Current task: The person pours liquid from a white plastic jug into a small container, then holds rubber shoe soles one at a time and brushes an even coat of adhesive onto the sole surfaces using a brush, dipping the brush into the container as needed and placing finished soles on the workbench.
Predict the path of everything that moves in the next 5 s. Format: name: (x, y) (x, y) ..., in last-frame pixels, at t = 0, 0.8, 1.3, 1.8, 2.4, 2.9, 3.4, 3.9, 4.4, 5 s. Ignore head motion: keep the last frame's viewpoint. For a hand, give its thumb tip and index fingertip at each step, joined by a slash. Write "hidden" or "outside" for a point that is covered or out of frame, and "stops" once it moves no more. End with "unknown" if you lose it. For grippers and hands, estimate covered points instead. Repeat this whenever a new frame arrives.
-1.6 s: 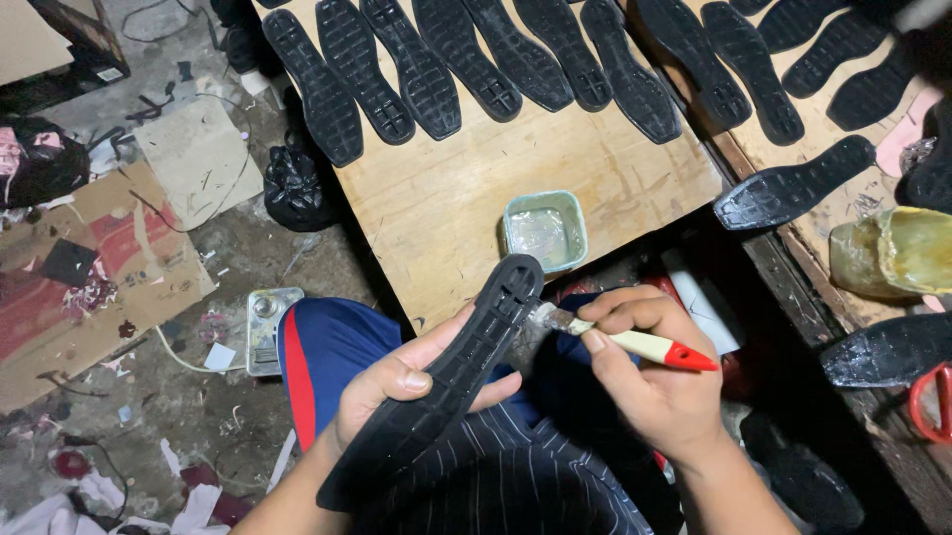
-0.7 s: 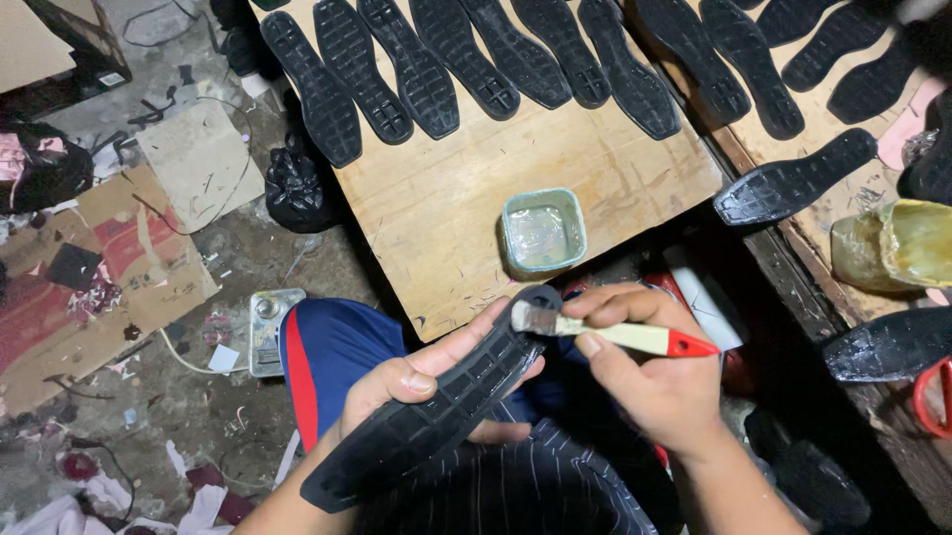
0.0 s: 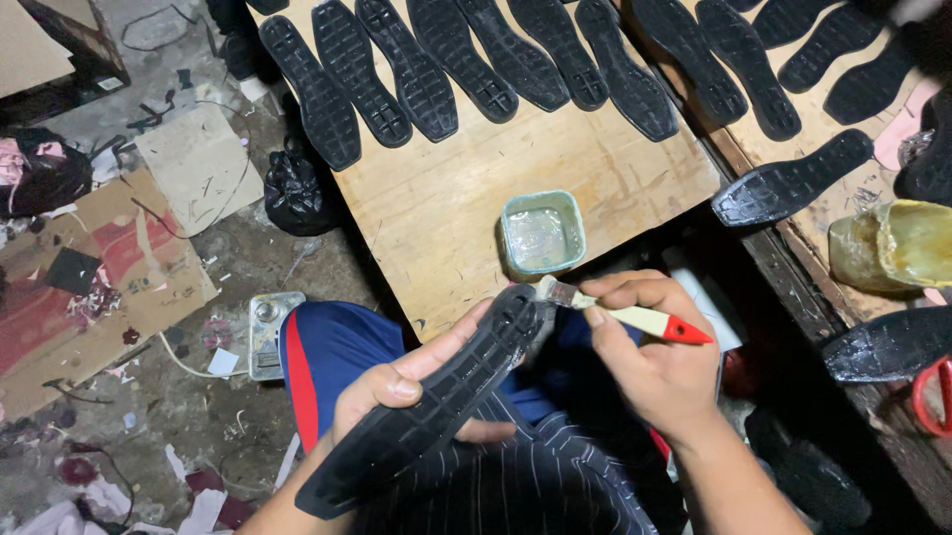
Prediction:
black rubber shoe sole: (434, 398) (425, 374) (427, 360) (405, 359) (400, 356) (408, 330) (430, 342) (437, 325) (439, 282) (443, 265)
cream brush with red-tipped handle: (623, 314) (599, 343) (557, 382) (557, 238) (551, 218) (590, 273) (571, 314) (562, 354) (556, 390) (533, 402)
left hand: (402, 392)/(500, 311) (388, 364)/(478, 274) (388, 347)/(475, 266) (372, 341)/(427, 274) (366, 336)/(421, 273) (352, 338)/(428, 249) (361, 361)/(459, 261) (371, 348)/(459, 247) (373, 301)/(453, 211) (382, 282)/(439, 190)
right hand: (595, 324)/(610, 306) (572, 350)/(580, 329) (529, 387)/(535, 367) (550, 246)/(557, 228) (539, 228)/(555, 216) (591, 271)/(584, 265) (561, 335)/(565, 313) (544, 370)/(548, 347) (543, 399)/(545, 376) (521, 420)/(523, 395)

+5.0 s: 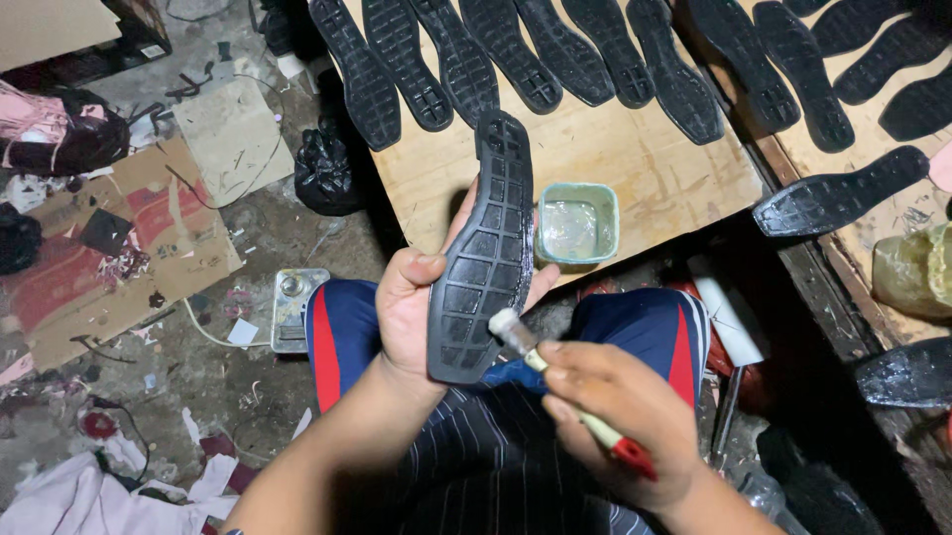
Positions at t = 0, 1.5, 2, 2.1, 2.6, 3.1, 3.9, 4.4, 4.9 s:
black rubber shoe sole: (488, 250) (492, 272) (488, 272) (479, 269) (471, 262) (503, 251) (515, 269) (517, 273) (522, 257)
cream brush with red-tipped handle: (570, 394) (604, 227) (595, 218) (605, 212) (636, 279) (576, 334) (595, 352) (580, 359) (585, 364)
left hand: (428, 261)/(489, 175) (465, 269)/(492, 208) (461, 271)/(486, 208) (447, 269)/(478, 204) (407, 231)/(476, 193) (430, 232)/(493, 180) (435, 237)/(522, 194) (432, 221)/(532, 195) (433, 214)/(531, 181)
right hand: (555, 411)/(562, 385) (594, 240)/(607, 221) (580, 226)/(592, 215) (596, 216)/(605, 205) (644, 279)/(633, 265) (560, 339)/(577, 318) (573, 363)/(575, 338) (565, 377)/(565, 352) (565, 382)/(569, 358)

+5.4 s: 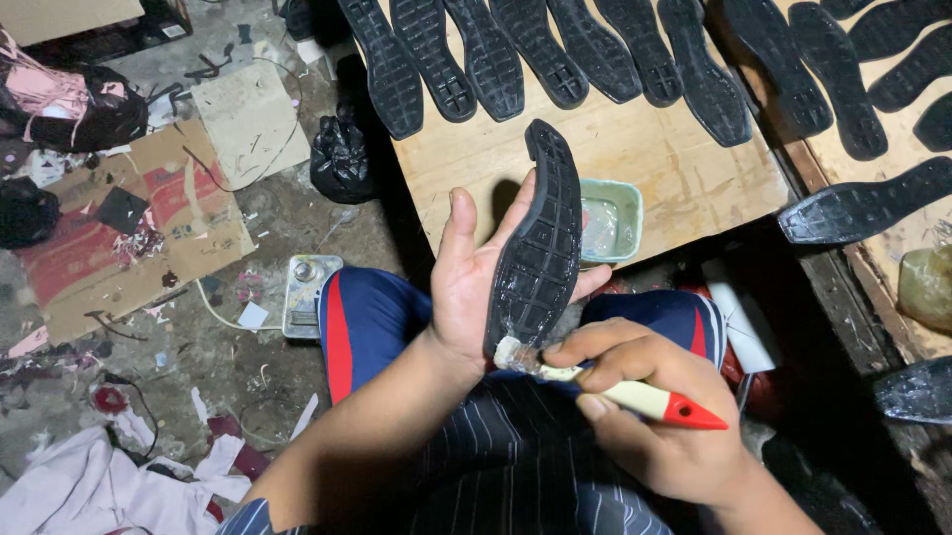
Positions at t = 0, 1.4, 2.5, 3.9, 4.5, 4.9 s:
black rubber shoe sole: (541, 245) (505, 214) (548, 274) (528, 329) (522, 327) (522, 342)
cream brush with red-tipped handle: (611, 388) (611, 344) (639, 367) (643, 312) (620, 357) (662, 293)
left hand: (447, 194)/(552, 167) (456, 291)/(467, 158) (462, 297)/(524, 212) (433, 249)/(573, 243) (454, 257)/(556, 234) (458, 264)/(567, 252)
right hand: (584, 402)/(590, 385) (613, 335)/(611, 327) (596, 367)/(618, 349) (618, 321)/(635, 297) (589, 362)/(597, 341) (637, 301)/(650, 277)

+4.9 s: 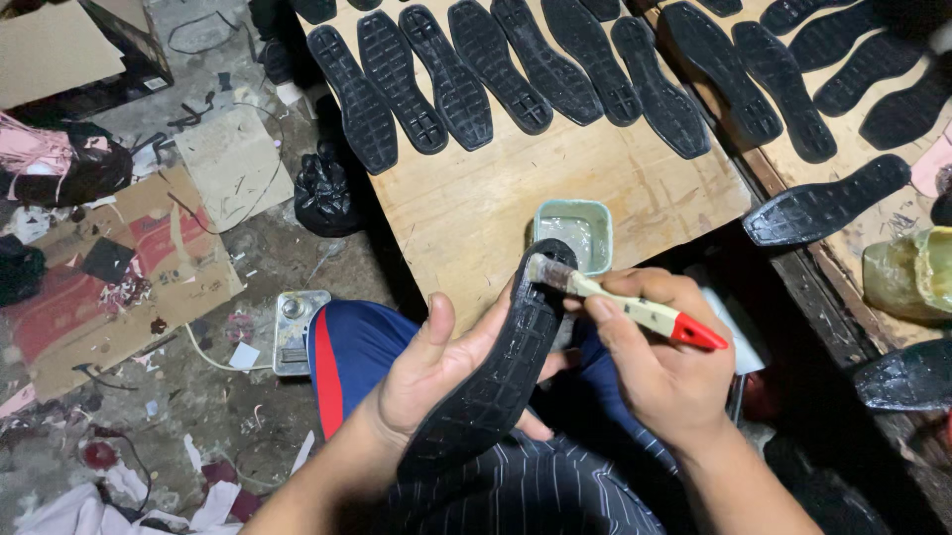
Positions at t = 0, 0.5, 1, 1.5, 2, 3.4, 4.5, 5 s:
black rubber shoe sole: (498, 364) (493, 372) (487, 375) (478, 372) (486, 376) (479, 341) (470, 293) (468, 278)
cream brush with red-tipped handle: (626, 306) (627, 324) (657, 301) (636, 316) (670, 291) (610, 305) (513, 403) (555, 349)
left hand: (430, 294)/(537, 273) (429, 305)/(538, 284) (431, 312)/(524, 280) (404, 305)/(514, 272) (423, 315)/(519, 284) (409, 263)/(509, 245) (389, 249)/(492, 236) (385, 237)/(497, 223)
right hand: (604, 316)/(613, 292) (601, 326)/(613, 305) (622, 296)/(640, 280) (615, 315)/(625, 301) (627, 289)/(642, 274) (583, 320)/(588, 295) (508, 383)/(509, 360) (527, 362)/(528, 339)

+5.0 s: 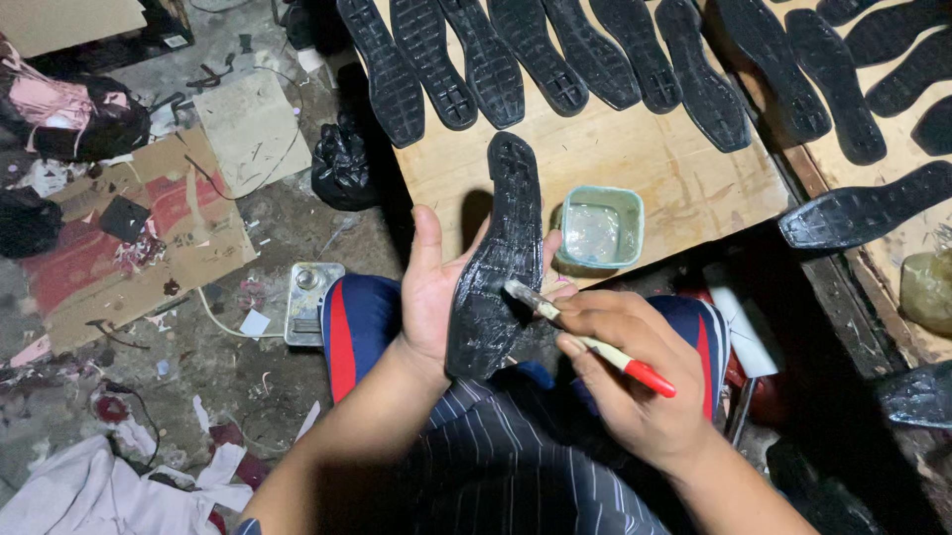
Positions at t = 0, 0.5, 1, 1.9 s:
black rubber shoe sole: (498, 260) (501, 246) (492, 236) (504, 312)
cream brush with red-tipped handle: (589, 340) (569, 382) (554, 404) (676, 288)
left hand: (415, 212)/(533, 205) (415, 198)/(516, 183) (391, 190)/(512, 168) (397, 249)/(538, 229)
right hand: (558, 351)/(562, 328) (539, 399)/(539, 368) (556, 421)/(548, 390) (634, 292)/(644, 272)

